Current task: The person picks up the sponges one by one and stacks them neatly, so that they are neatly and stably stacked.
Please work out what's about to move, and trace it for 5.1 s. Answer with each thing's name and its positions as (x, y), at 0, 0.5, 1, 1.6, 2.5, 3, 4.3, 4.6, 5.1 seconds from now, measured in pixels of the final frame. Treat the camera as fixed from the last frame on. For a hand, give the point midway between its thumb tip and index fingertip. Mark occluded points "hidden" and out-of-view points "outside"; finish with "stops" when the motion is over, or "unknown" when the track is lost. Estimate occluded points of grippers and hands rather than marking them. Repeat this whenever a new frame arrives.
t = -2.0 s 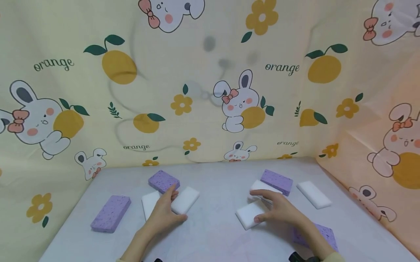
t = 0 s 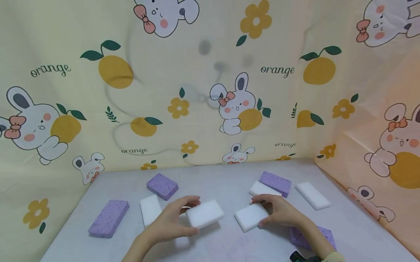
white sponge: (205, 214) (210, 227) (211, 232) stops
white sponge: (251, 217) (250, 216) (250, 216) (250, 216) (250, 216) (249, 214) (243, 209) (240, 208) (235, 210)
left hand: (203, 213) (206, 224) (208, 228) stops
right hand: (259, 212) (258, 211) (258, 210) (258, 211) (258, 211) (258, 211) (252, 207) (250, 206) (245, 210)

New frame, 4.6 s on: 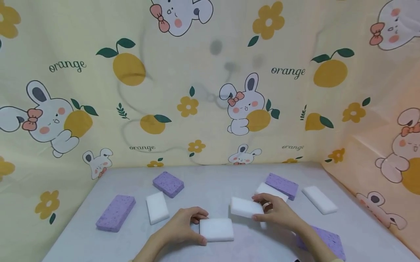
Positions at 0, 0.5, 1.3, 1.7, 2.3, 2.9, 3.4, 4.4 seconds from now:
white sponge: (217, 230) (217, 230) (211, 236) (216, 239) stops
white sponge: (247, 208) (242, 210) (224, 223) (217, 224) stops
left hand: (212, 227) (212, 227) (212, 227) (211, 226) (211, 227) (212, 227) (212, 227) (159, 192)
right hand: (257, 207) (252, 211) (234, 222) (227, 222) stops

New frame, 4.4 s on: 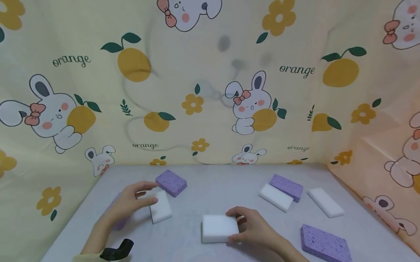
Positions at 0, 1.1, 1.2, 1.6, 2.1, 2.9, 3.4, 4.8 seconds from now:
white sponge: (160, 207) (162, 209) (162, 211) (162, 214) (162, 215) (163, 216) (165, 216) (175, 194)
left hand: (162, 191) (161, 195) (161, 195) (162, 203) (162, 207) (163, 208) (163, 209) (172, 195)

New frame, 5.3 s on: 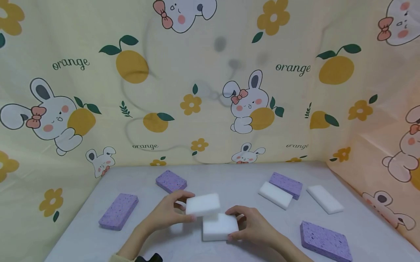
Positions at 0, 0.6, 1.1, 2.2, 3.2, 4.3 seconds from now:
white sponge: (220, 226) (219, 233) stops
white sponge: (202, 205) (216, 216) (218, 219) stops
left hand: (198, 206) (211, 217) (213, 219) (216, 220) stops
right hand: (231, 225) (231, 226) (231, 223) (231, 223) (230, 224) (315, 222)

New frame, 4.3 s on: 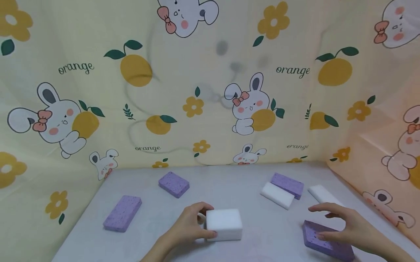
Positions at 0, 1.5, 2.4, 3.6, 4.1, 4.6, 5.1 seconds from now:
white sponge: (224, 220) (223, 220) (224, 219) (223, 220) (220, 220) (222, 230) (223, 231)
purple sponge: (326, 242) (320, 237) (318, 236) (277, 218) (252, 211) (228, 212) (223, 214)
right hand: (317, 221) (325, 232) (321, 229) (281, 214) (256, 208) (234, 209) (228, 212)

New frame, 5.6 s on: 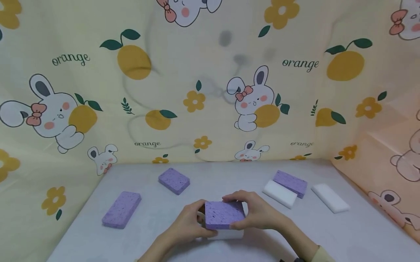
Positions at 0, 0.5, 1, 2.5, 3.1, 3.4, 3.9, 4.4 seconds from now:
left hand: (219, 220) (220, 220) (220, 220) (131, 206) (126, 209) (127, 211) stops

